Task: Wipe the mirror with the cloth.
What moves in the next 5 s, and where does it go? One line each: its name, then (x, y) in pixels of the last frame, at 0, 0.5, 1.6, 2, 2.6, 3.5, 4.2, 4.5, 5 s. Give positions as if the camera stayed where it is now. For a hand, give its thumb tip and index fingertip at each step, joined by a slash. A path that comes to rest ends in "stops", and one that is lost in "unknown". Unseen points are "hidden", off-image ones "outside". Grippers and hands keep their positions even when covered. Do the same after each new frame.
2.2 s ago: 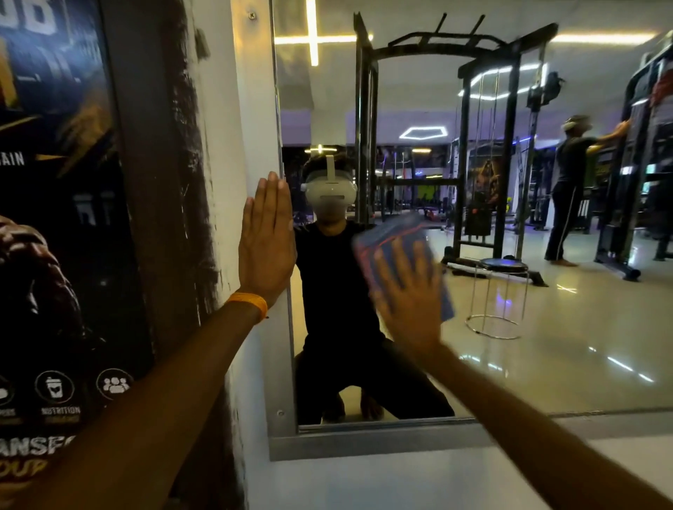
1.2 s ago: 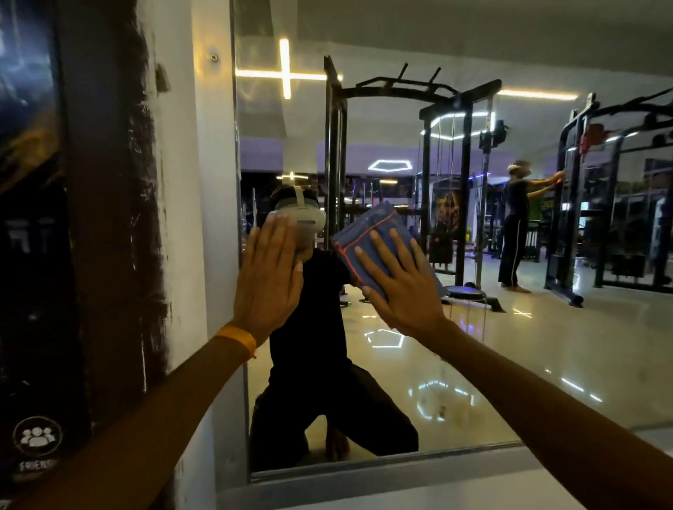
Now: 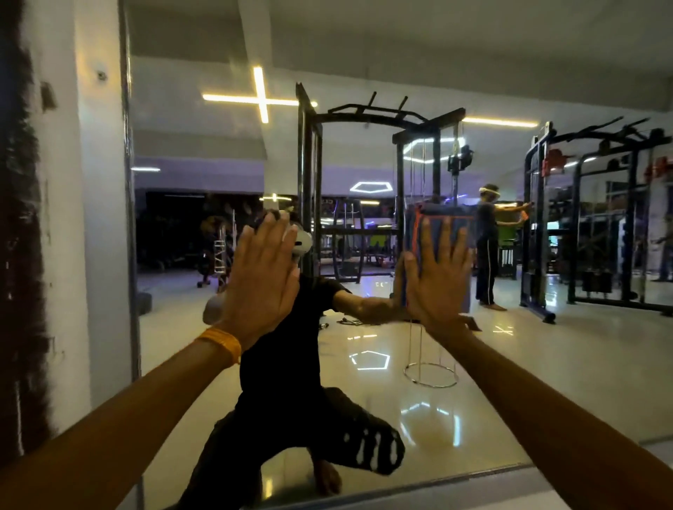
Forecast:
blue cloth with red trim: (441, 256) (431, 287) (396, 348) (389, 335) (383, 300) (353, 401) (394, 384) (427, 386) (432, 424)
left hand: (296, 266)/(289, 223) (337, 275)/(328, 237) (313, 348)/(305, 309) (313, 355)/(304, 315) (279, 347)/(267, 306) (271, 390)/(264, 350) (299, 412)/(289, 372) (299, 421)/(292, 380) (303, 436)/(294, 396)
right hand: (412, 249)/(433, 221) (401, 302)/(409, 267) (383, 378)/(371, 344) (366, 365)/(360, 330) (365, 325)/(359, 289) (342, 425)/(328, 393) (368, 401)/(380, 364) (406, 397)/(418, 361) (409, 446)/(412, 408)

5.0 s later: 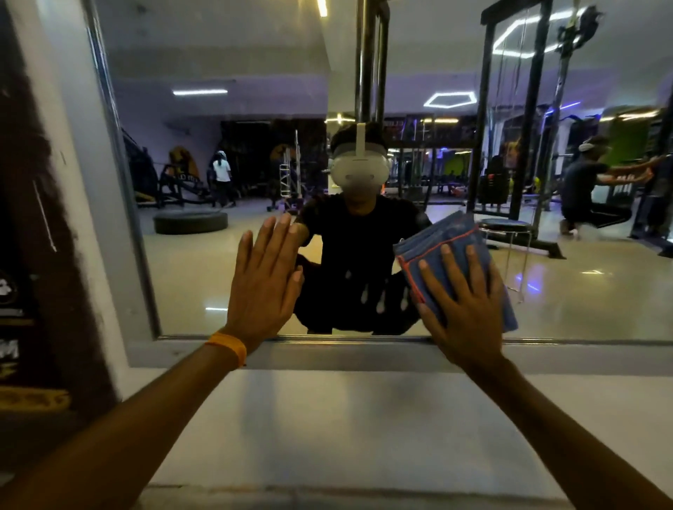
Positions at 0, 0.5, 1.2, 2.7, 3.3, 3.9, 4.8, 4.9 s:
blue cloth with red trim: (454, 273) (469, 309) (396, 315) (383, 300) (447, 314) (441, 268) (451, 233) (411, 280)
left hand: (297, 266)/(288, 224) (290, 271)/(276, 229) (290, 291)/(276, 250) (249, 288)/(235, 247) (269, 278)/(256, 236) (310, 269)/(297, 226) (313, 235)/(302, 189) (319, 248)/(309, 203)
right hand: (422, 294)/(432, 256) (445, 334)/(434, 296) (384, 344)/(370, 306) (367, 333)/(354, 297) (427, 341)/(416, 300) (409, 278)/(431, 235) (425, 243)/(433, 205) (390, 307)/(380, 272)

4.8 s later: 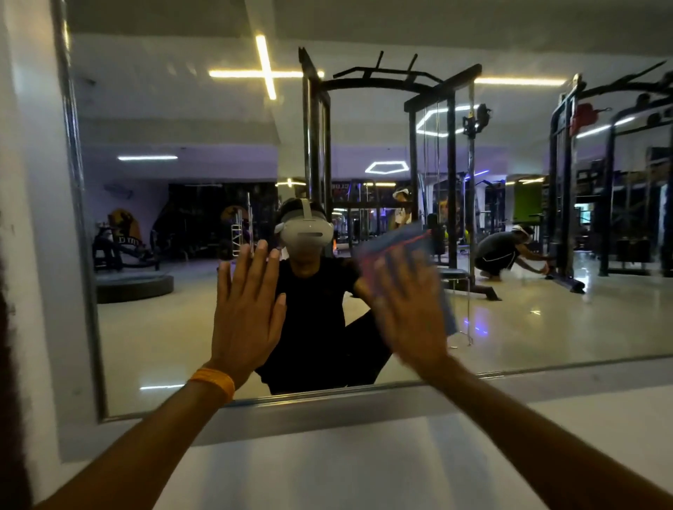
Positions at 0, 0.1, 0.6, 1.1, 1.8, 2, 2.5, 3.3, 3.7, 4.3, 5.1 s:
blue cloth with red trim: (404, 282) (374, 327) (389, 358) (382, 359) (458, 361) (401, 360) (436, 353) (489, 343) (527, 361) (451, 371) (467, 287)
left hand: (281, 292)/(269, 250) (287, 303)/(276, 262) (295, 328)/(285, 287) (279, 348)/(275, 306) (294, 351)/(289, 309) (308, 345)/(303, 305) (355, 341)/(355, 301) (375, 325)/(380, 289) (370, 339)/(368, 301) (376, 342)/(376, 304) (393, 265)/(386, 222)
right hand: (382, 292)/(386, 258) (357, 355)/(345, 322) (379, 387)/(362, 355) (371, 385)/(356, 349) (437, 387)/(419, 354) (390, 394)/(367, 365) (420, 382)/(406, 349) (460, 361)/(460, 325) (499, 383)/(493, 346) (433, 404)/(419, 370) (441, 298)/(450, 265)

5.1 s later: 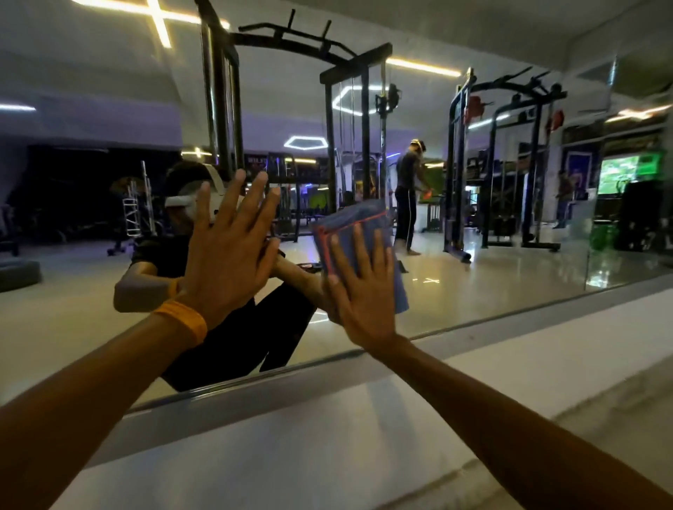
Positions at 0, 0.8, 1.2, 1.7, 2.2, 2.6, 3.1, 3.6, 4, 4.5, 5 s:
blue cloth with red trim: (360, 259) (432, 154) (433, 125) (457, 133) (461, 202) (434, 251) (445, 263) (418, 285) (452, 290) (400, 317) (409, 305)
left hand: (278, 236)/(269, 185) (256, 178)/(238, 120) (258, 159)/(235, 103) (306, 168)/(284, 114) (323, 206)/(308, 158) (326, 249)/(316, 203) (314, 284)/(308, 239) (304, 294)/(300, 250) (297, 303)/(292, 261) (271, 311)/(266, 266) (284, 320)/(278, 275)
right hand: (334, 272)/(343, 235) (408, 132)/(435, 116) (407, 113)/(423, 82) (435, 122)/(451, 96) (440, 191)/(457, 167) (411, 249)/(427, 218) (425, 256)/(443, 232) (393, 286)/(407, 255) (435, 289)/(445, 260) (389, 348)/(370, 321) (393, 330)/(381, 300)

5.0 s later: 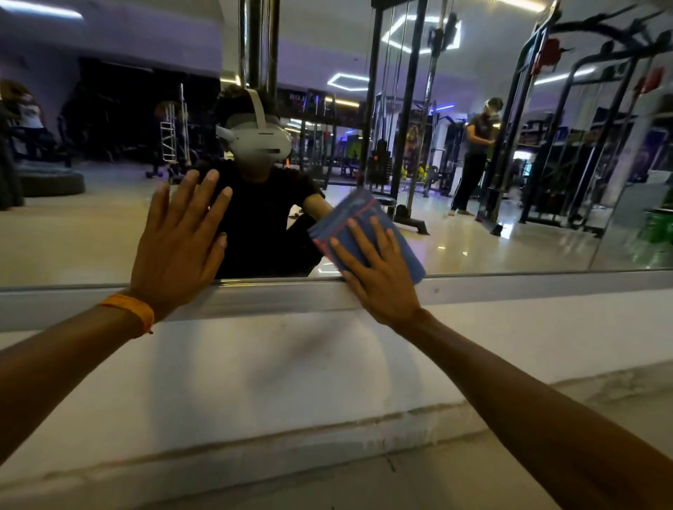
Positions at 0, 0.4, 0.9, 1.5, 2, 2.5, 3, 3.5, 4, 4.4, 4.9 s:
blue cloth with red trim: (366, 242) (418, 223) (422, 154) (367, 95) (338, 145) (315, 191) (292, 192) (264, 60) outside (394, 38) (404, 132)
left hand: (222, 231)/(220, 183) (225, 221)/(223, 173) (249, 161)/(237, 105) (236, 67)/outside (232, 73)/(221, 6) (218, 114)/(213, 56) (159, 95)/(151, 30) outside outside (255, 1)/outside (327, 83)/(316, 22)
right hand: (343, 265)/(337, 233) (401, 229)/(415, 193) (397, 143)/(419, 112) (331, 124)/(325, 75) (309, 172)/(299, 132) (286, 220)/(278, 186) (268, 225)/(252, 193) (241, 109)/(215, 63) (231, 19)/outside (354, 70)/(359, 11) (372, 155)/(372, 113)

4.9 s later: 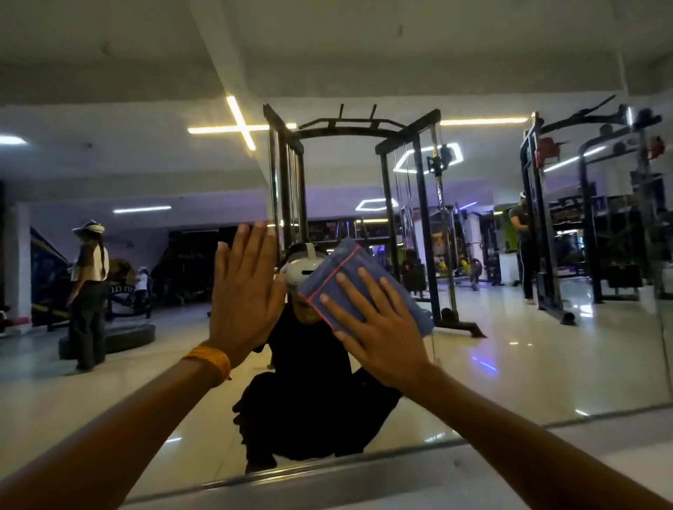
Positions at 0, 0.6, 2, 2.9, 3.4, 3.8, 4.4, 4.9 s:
blue cloth with red trim: (363, 297) (395, 374) (354, 433) (377, 405) (340, 269) (351, 260) (467, 277) (509, 360)
left hand: (281, 273)/(267, 231) (296, 341)/(283, 298) (227, 441)/(222, 393) (170, 438)/(159, 386) (196, 340)/(190, 294) (208, 328)/(203, 282) (290, 319)/(274, 274) (349, 343)/(338, 299)
right hand: (336, 324)/(329, 286) (376, 405)/(369, 366) (340, 482)/(314, 447) (365, 446)/(346, 406) (324, 283)/(323, 244) (339, 286)/(332, 248) (440, 277)/(452, 241) (479, 363)/(496, 327)

